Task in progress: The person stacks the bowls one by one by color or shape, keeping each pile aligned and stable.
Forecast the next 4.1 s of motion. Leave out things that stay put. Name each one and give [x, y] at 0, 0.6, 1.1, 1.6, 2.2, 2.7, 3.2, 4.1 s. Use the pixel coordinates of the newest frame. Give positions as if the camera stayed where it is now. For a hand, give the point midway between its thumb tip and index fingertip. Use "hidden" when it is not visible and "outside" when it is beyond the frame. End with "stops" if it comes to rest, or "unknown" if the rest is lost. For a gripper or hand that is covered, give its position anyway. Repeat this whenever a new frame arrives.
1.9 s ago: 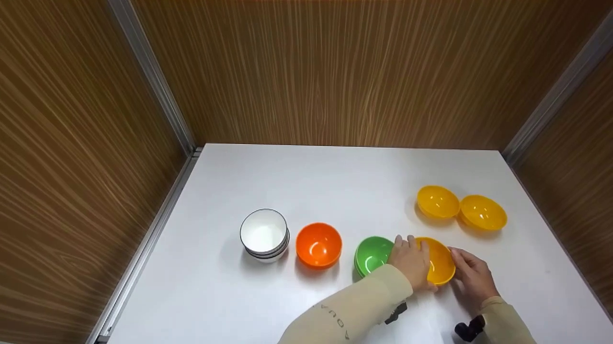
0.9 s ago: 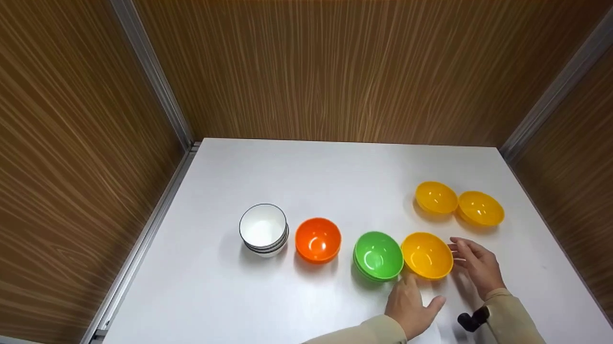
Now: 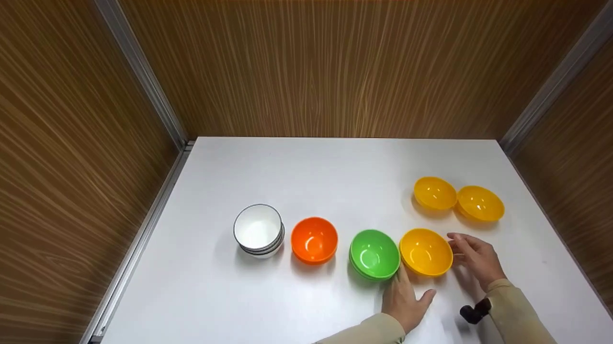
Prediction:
yellow plastic bowl: [480, 204] [480, 204] [480, 204] [479, 204] [480, 205] [483, 204] [489, 194] hidden
left hand: [421, 267] [419, 263] [417, 256] stops
right hand: [457, 232] [492, 222] [488, 217] [491, 215] [490, 216] [501, 215] [508, 193] unknown

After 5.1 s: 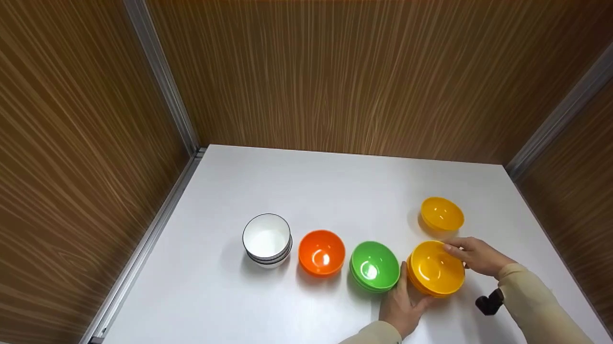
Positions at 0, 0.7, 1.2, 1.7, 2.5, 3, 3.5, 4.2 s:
right hand: [444, 245] [444, 247] [442, 248] [442, 249] [446, 245] [467, 228] [465, 221] [462, 225]

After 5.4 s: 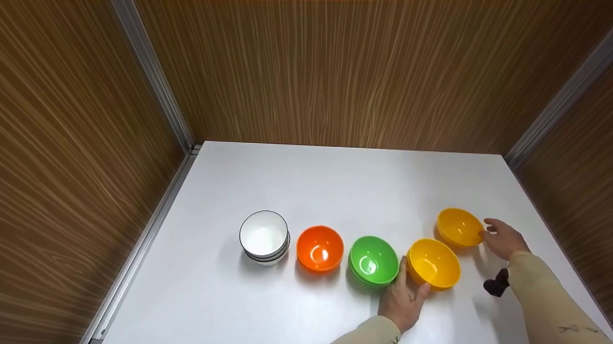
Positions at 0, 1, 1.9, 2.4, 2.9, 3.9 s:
yellow plastic bowl: [460, 228] [457, 226] [467, 217] [462, 221] [444, 243] hidden
right hand: [482, 221] [462, 222] [475, 213] [465, 218] [447, 240] unknown

